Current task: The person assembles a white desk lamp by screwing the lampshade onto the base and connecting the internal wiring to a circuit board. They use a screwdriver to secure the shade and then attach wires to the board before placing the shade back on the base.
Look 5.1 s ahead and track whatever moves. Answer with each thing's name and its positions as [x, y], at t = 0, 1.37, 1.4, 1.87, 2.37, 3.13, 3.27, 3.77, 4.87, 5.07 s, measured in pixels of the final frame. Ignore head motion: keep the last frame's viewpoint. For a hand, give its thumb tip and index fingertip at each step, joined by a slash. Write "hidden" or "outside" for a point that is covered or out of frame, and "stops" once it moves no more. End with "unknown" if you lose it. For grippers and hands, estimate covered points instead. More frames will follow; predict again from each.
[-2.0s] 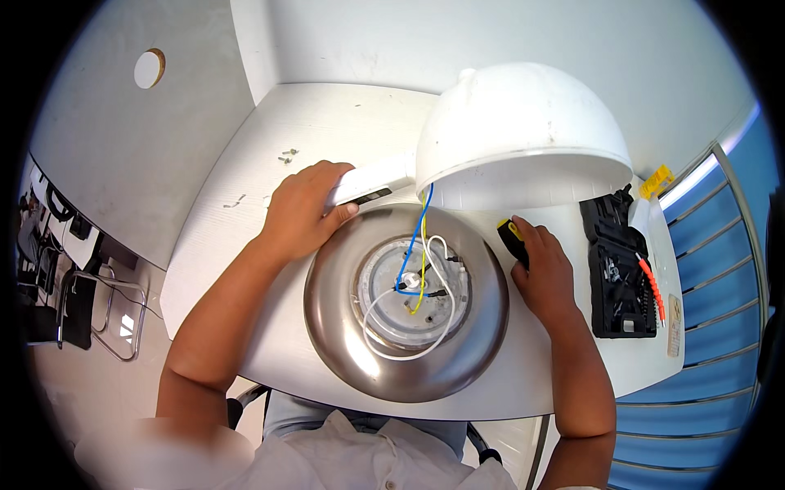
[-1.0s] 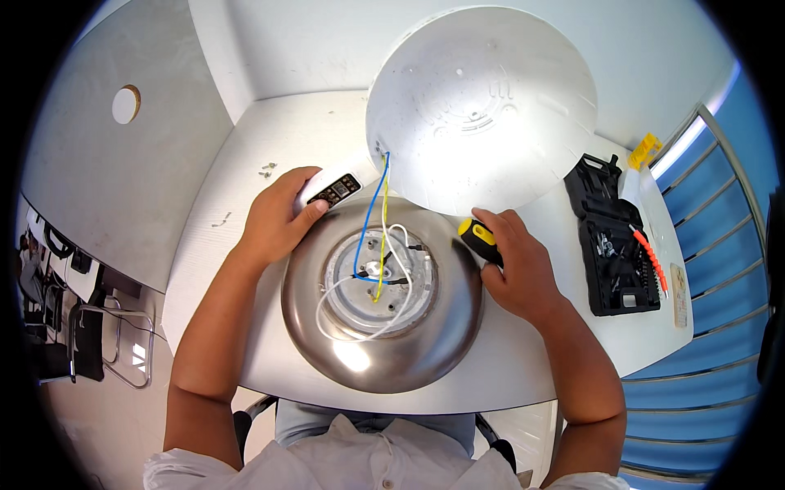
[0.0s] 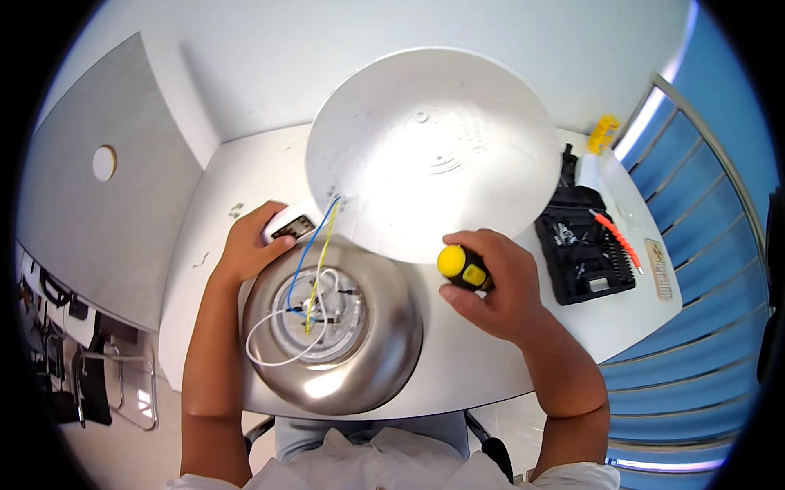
black and yellow screwdriver: [466, 269] [505, 251] [505, 252] [507, 251] [505, 251] [508, 255] [513, 252] [465, 222] [462, 212] [459, 208]
right hand: [438, 289]/[449, 240] [525, 238]/[551, 191] [525, 238]/[551, 190] [523, 236]/[556, 180] [512, 232]/[542, 190] [526, 246]/[575, 195] [547, 259]/[599, 213] [498, 236]/[545, 205] [505, 223]/[522, 191] [518, 208]/[519, 193]

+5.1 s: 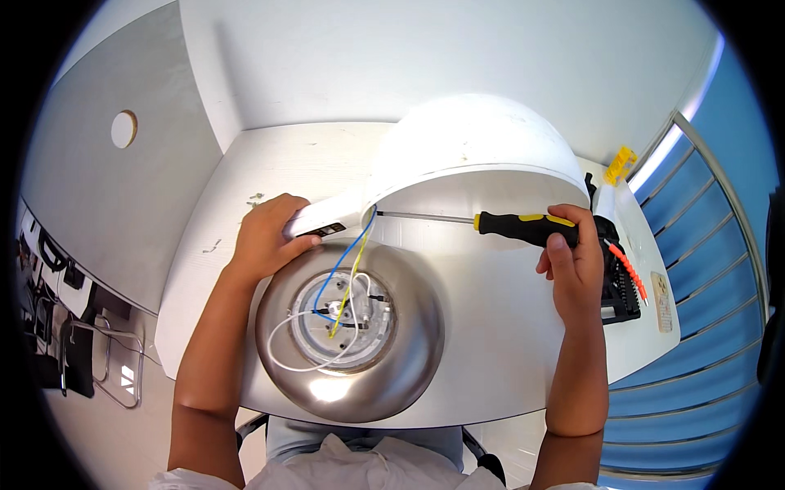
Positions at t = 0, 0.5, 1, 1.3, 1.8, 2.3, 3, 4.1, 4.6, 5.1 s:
right hand: [549, 229]/[548, 214] [547, 217]/[544, 207] [541, 219]/[548, 204] [551, 214]/[538, 209] [551, 222]/[546, 203] [548, 229]/[561, 200] [556, 219]/[543, 210] [540, 236]/[538, 218] [521, 239]/[534, 221] [520, 231]/[522, 209]

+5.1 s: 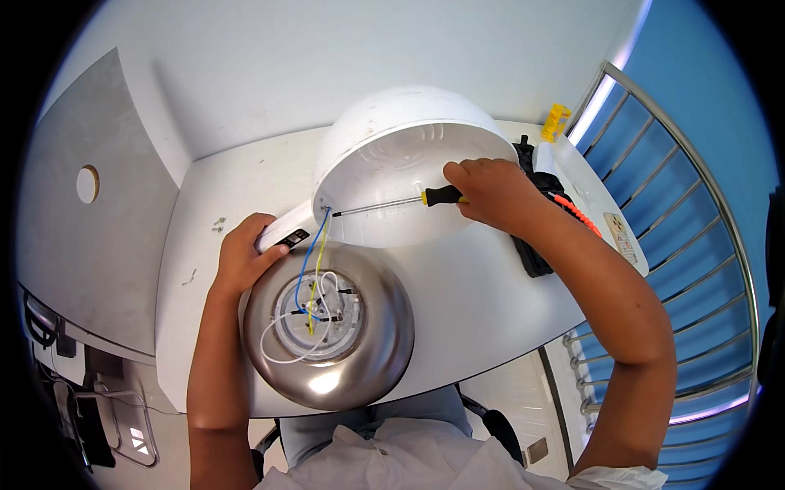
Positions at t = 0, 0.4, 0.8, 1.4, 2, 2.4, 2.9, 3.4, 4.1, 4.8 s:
right hand: [463, 202]/[460, 181] [451, 201]/[453, 181] [456, 192]/[454, 179] [450, 194]/[450, 180] [457, 190]/[450, 184] [461, 193]/[454, 184] [454, 189]/[448, 184] [456, 192]/[451, 186] [448, 193]/[451, 189] [450, 185]/[453, 183]

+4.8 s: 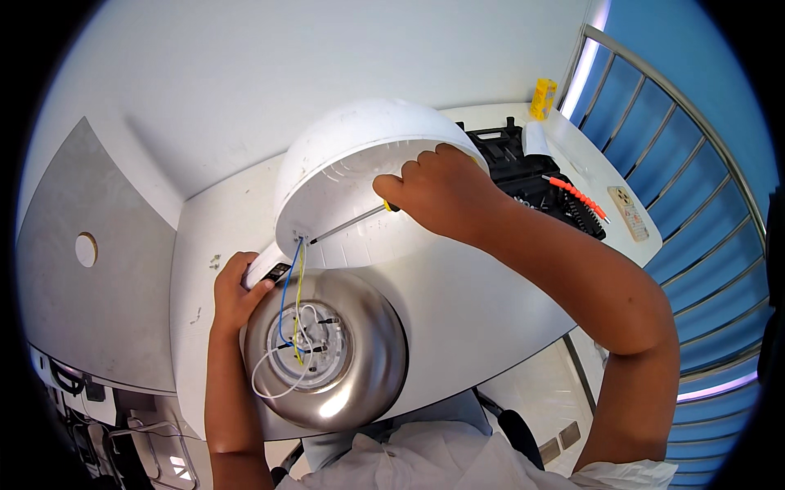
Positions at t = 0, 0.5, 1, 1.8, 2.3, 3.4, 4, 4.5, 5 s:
white dome lampshade with handle: [369, 183] [373, 181] [377, 180] [384, 180] [387, 181] stops
black and yellow screwdriver: [389, 206] [386, 204] [386, 208] [385, 200] [383, 217] [402, 244] [474, 287] [403, 295] [456, 266]
right hand: [418, 198]/[420, 196] [415, 196]/[413, 194] [418, 201]/[415, 198] [430, 203]/[422, 190] [435, 215]/[432, 211] [445, 252]/[446, 235] [529, 275]/[518, 265] [508, 252]/[505, 243] [530, 241]/[520, 230]

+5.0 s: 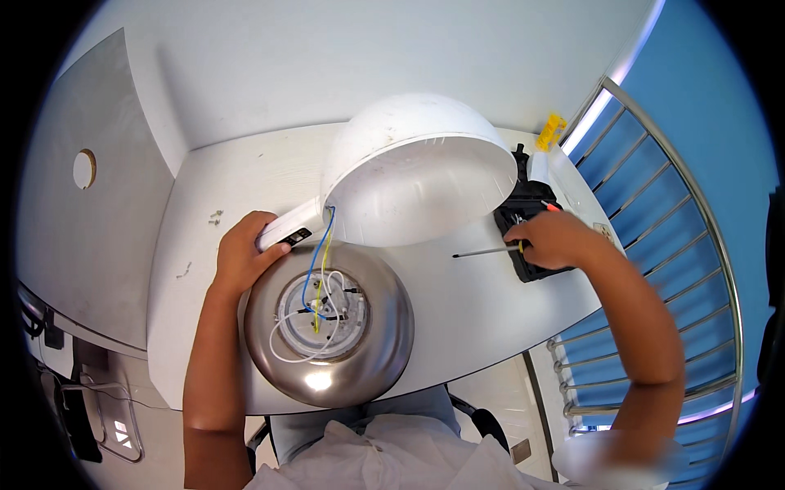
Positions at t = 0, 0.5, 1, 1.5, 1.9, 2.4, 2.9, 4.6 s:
black and yellow screwdriver: [516, 247] [513, 279] [498, 265] [479, 259] stops
right hand: [525, 254]/[516, 243] [525, 284]/[518, 290] [515, 283]/[504, 261] [506, 290]/[494, 262] [474, 262]/[477, 243] [460, 236]/[460, 235] [482, 262]/[483, 249] [474, 228]/[464, 222]

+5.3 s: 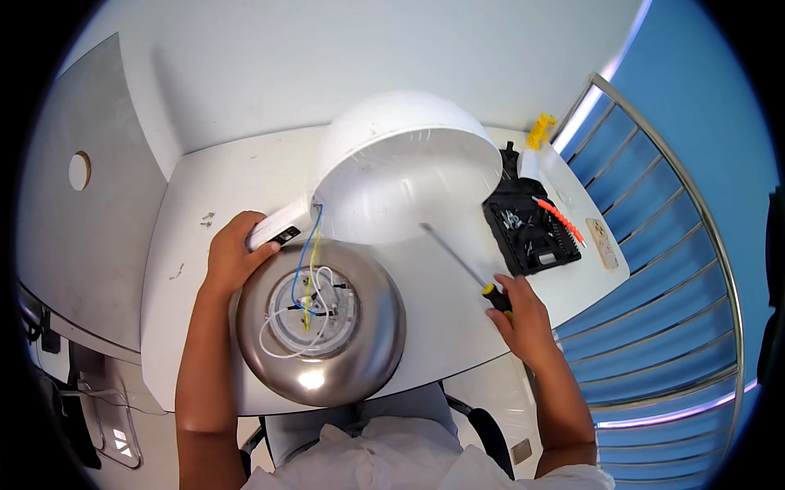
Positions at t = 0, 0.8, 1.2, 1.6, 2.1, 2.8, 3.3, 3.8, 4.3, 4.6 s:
black and yellow screwdriver: [492, 293] [421, 220] [423, 204] [423, 205] [413, 191] [416, 193] [419, 196] [418, 200] [416, 196] [419, 202]
right hand: [489, 311]/[495, 280] [413, 237]/[426, 230] [422, 216]/[428, 215] [422, 218]/[429, 216] [417, 201]/[423, 196] [420, 204]/[425, 201] [423, 203]/[425, 200] [429, 208]/[425, 203] [428, 206]/[426, 199] [430, 213]/[426, 205]

